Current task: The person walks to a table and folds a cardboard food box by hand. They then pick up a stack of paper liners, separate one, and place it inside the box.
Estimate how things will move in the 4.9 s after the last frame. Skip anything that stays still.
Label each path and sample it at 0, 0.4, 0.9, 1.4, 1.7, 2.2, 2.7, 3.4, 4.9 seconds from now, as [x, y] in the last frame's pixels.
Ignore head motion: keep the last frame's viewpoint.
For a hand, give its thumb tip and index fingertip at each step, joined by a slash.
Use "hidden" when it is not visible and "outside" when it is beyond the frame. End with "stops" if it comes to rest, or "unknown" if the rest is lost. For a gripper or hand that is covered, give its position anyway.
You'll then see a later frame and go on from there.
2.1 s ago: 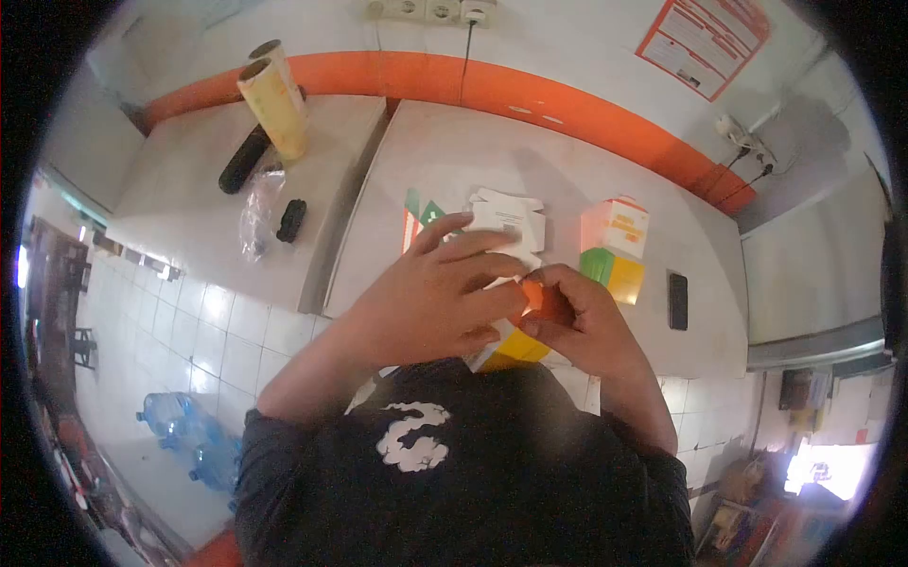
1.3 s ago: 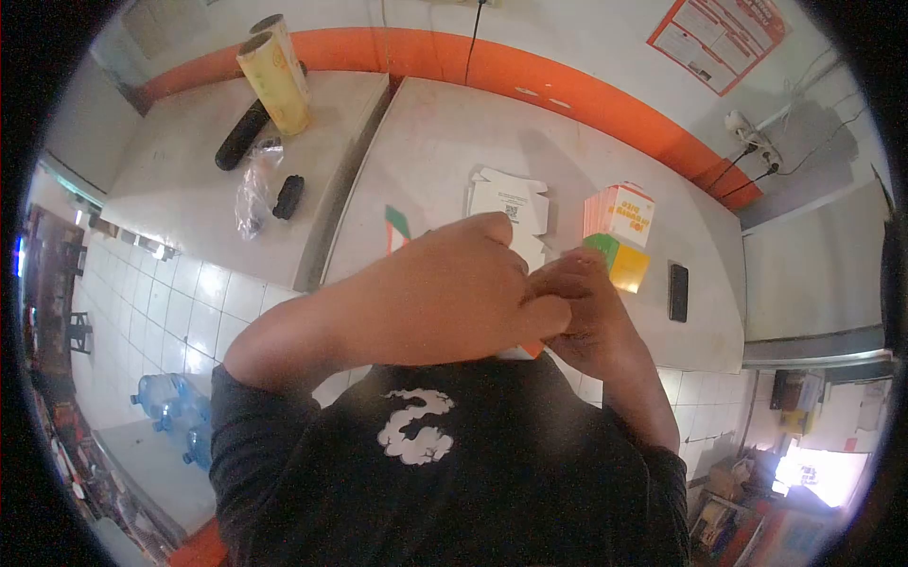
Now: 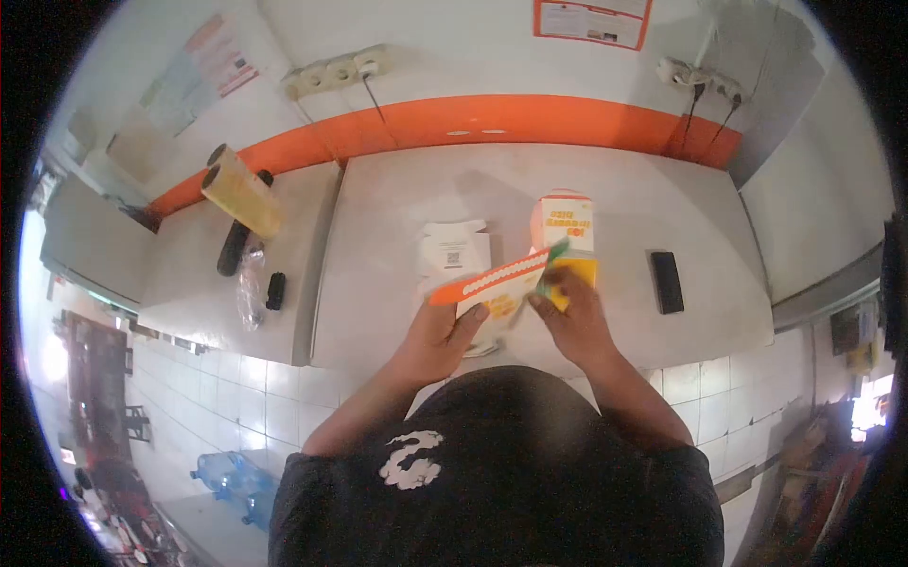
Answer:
printed cardboard food box: [499, 295] [578, 319] [612, 265] [629, 312] [597, 277] [623, 299] [623, 318] [628, 288] [586, 305]
left hand: [489, 313]/[496, 287] [570, 295]/[563, 289] [634, 315]/[645, 307] [634, 312]/[635, 306] [627, 323]/[626, 293] [623, 294]/[618, 276] [607, 307]/[614, 290] [635, 350]/[636, 330] [572, 306]/[572, 280]
right hand: [532, 298]/[545, 280] [607, 307]/[608, 289] [646, 318]/[639, 306] [643, 316]/[636, 303] [638, 324]/[634, 306] [647, 294]/[644, 265] [650, 292]/[651, 278] [643, 341]/[639, 316] [604, 311]/[605, 278]

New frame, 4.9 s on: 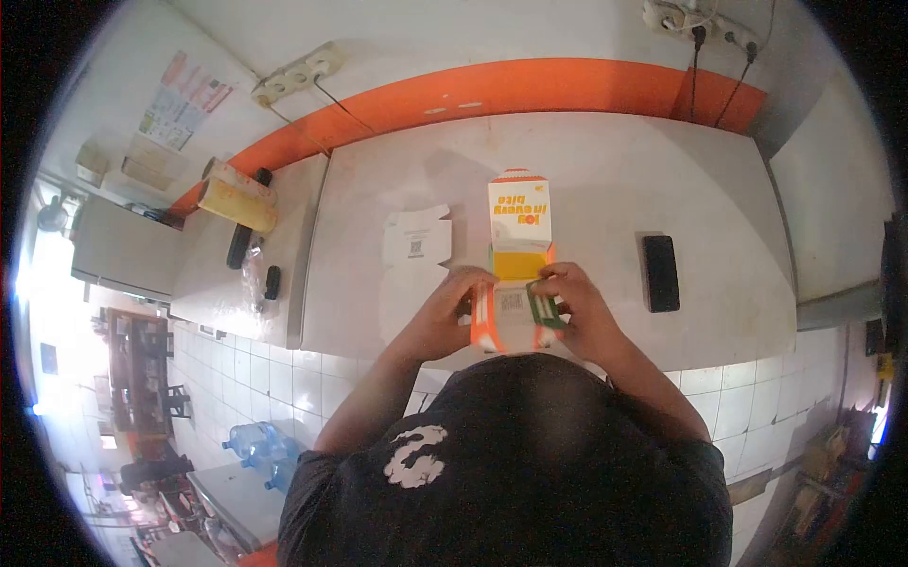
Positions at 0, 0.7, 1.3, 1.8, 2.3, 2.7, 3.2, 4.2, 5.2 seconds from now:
printed cardboard food box: [514, 312] [518, 238] stops
stack of flat cardboard box blanks: [416, 266] [416, 266] [416, 266] [372, 286] [364, 292] [362, 296] [355, 293] [363, 274] [349, 295]
left hand: [489, 315]/[492, 285] [504, 249]/[480, 222] [410, 352]/[415, 317] [396, 350]/[385, 311] [386, 351]/[380, 335] [382, 353]/[380, 334] [388, 354]/[387, 341] [392, 328]/[388, 302] [411, 341]/[411, 340]
right hand: [537, 319]/[537, 282] [498, 234]/[497, 206] [493, 235]/[506, 209] [443, 335]/[447, 308] [447, 346]/[455, 320] [440, 356]/[448, 325] [416, 344]/[419, 341] [428, 323]/[432, 306] [417, 320]/[448, 306]

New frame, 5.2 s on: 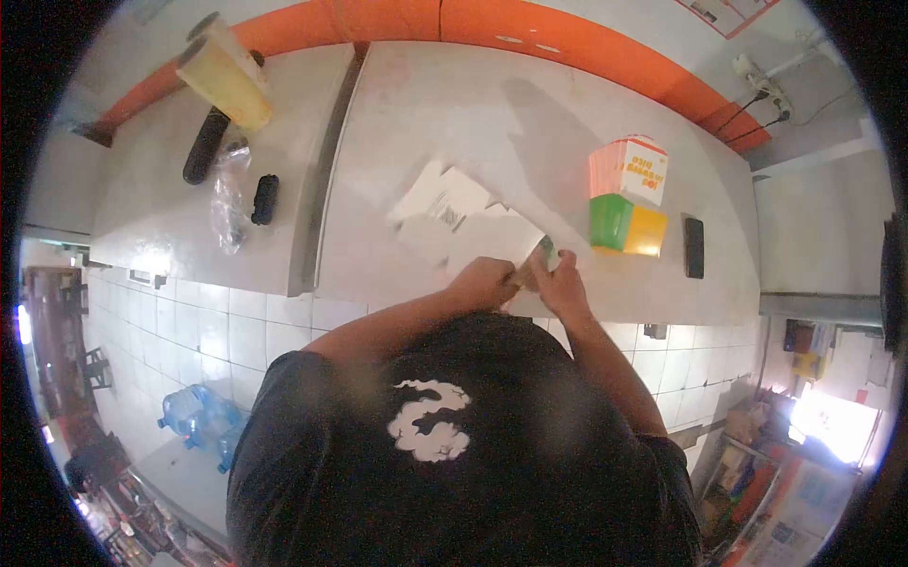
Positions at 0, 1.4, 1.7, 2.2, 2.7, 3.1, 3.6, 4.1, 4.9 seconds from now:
stack of flat cardboard box blanks: [472, 224] [468, 245] [477, 243] [477, 231] [482, 235] [479, 230] [491, 242] [509, 235] [515, 238]
left hand: [514, 286]/[503, 284] [410, 224]/[383, 227] [450, 247]/[424, 202] [487, 279]/[485, 277] [497, 285]/[492, 279] [512, 275]/[498, 269] [507, 252]/[500, 207] [529, 254]/[519, 246] [465, 269]/[453, 250]
right hand: [530, 262]/[558, 249] [506, 302]/[510, 276] [509, 289]/[510, 282] [520, 288]/[526, 285] [531, 306]/[536, 283] [537, 298]/[541, 286] [534, 258]/[546, 249] [595, 252]/[593, 241] [487, 274]/[484, 263]

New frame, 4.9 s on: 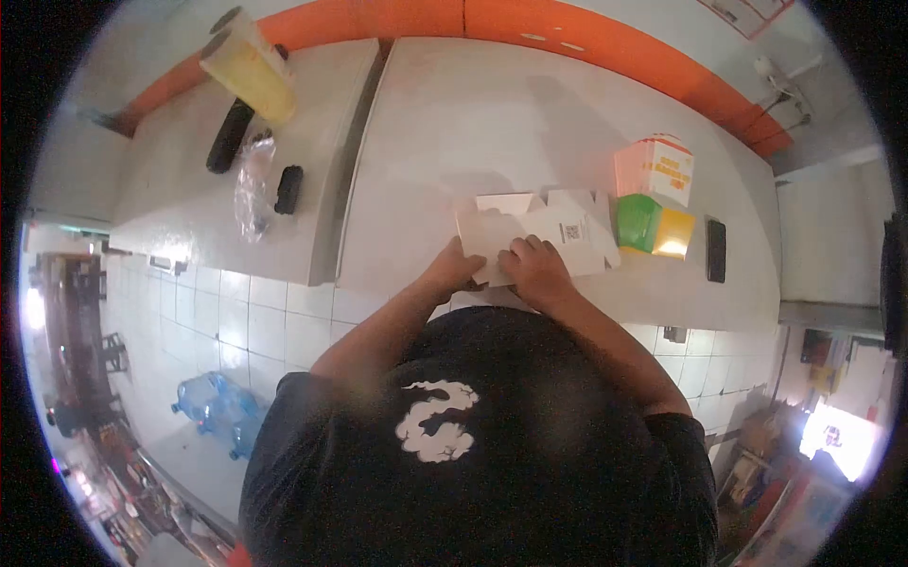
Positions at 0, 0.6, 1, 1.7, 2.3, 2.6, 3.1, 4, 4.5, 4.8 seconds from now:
left hand: [489, 263]/[477, 244] [482, 279]/[476, 256] [480, 271]/[472, 259] [482, 279]/[478, 257] [511, 267]/[509, 232] [513, 268]/[509, 259] [519, 254]/[507, 244] [523, 248]/[504, 240] [536, 305]/[546, 272] [515, 307]/[525, 282]
right hand: [510, 269]/[508, 258] [500, 251]/[495, 197] [499, 260]/[492, 209] [514, 268]/[507, 255] [517, 262]/[522, 247] [541, 288]/[532, 257] [553, 289]/[544, 264] [548, 284]/[536, 259] [557, 272]/[573, 264] [567, 276]/[582, 257]

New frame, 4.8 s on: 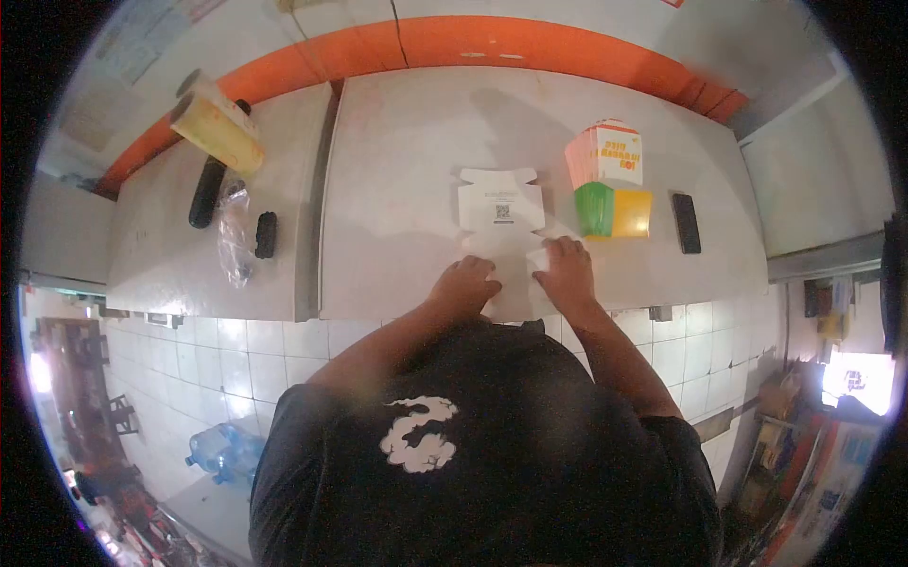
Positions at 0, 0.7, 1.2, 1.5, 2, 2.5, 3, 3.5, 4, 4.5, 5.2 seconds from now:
stack of flat cardboard box blanks: [502, 238] [511, 195] stops
printed cardboard food box: hidden [503, 233] [542, 278] [559, 275] [622, 277] [694, 275] [729, 261] [737, 278] [752, 282] [733, 303] [707, 286]
left hand: [486, 313]/[492, 287] [468, 268]/[478, 238] [520, 256]/[515, 245] [547, 250]/[539, 240] [608, 271]/[624, 266] [684, 269]/[697, 249] [713, 287]/[719, 256] [722, 274]/[733, 256] [741, 274]/[751, 255] [740, 304]/[743, 282] [697, 273]/[692, 256]
right hand: [531, 274]/[543, 254] [553, 263]/[549, 255] [582, 270]/[587, 251] [598, 276]/[601, 252] [633, 279]/[628, 265] [702, 280]/[699, 274] [742, 264]/[734, 226] [749, 264]/[761, 256] [760, 278]/[766, 275] [731, 302]/[738, 283] [729, 284]/[733, 284]

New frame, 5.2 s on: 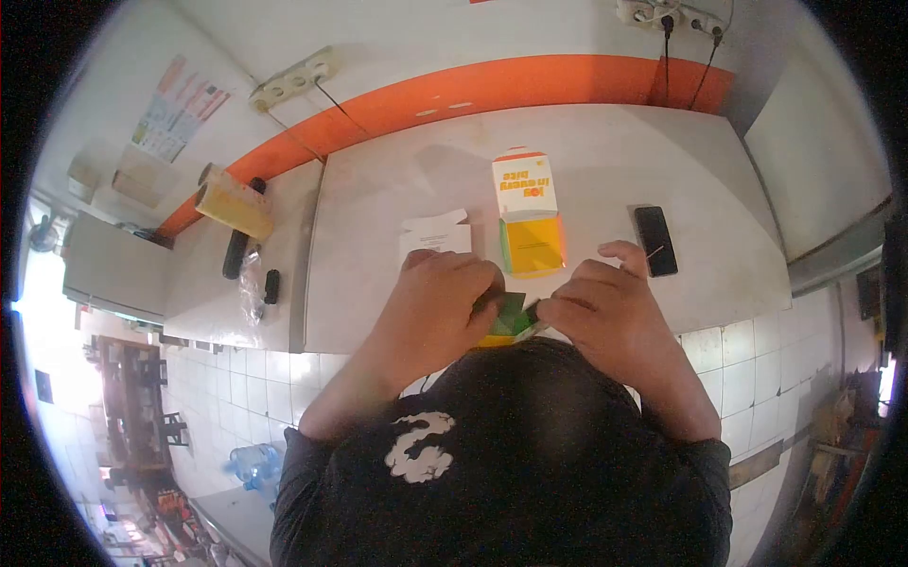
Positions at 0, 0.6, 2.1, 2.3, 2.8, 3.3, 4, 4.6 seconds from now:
printed cardboard food box: [511, 322] [527, 330] [519, 341] [509, 343] [522, 240] [528, 338] [525, 354] [529, 354]
left hand: [495, 307]/[490, 287] [522, 318]/[522, 320] [517, 339]/[521, 314] [502, 338]/[515, 322] [469, 284]/[468, 255] [494, 343]/[504, 312] [511, 350]/[522, 333] [513, 355]/[518, 336]
right hand: [563, 316]/[555, 317] [568, 324]/[558, 311] [554, 347]/[561, 348] [537, 352]/[534, 348] [548, 315]/[556, 244] [550, 328]/[553, 298] [548, 329]/[550, 326] [547, 345]/[546, 340]

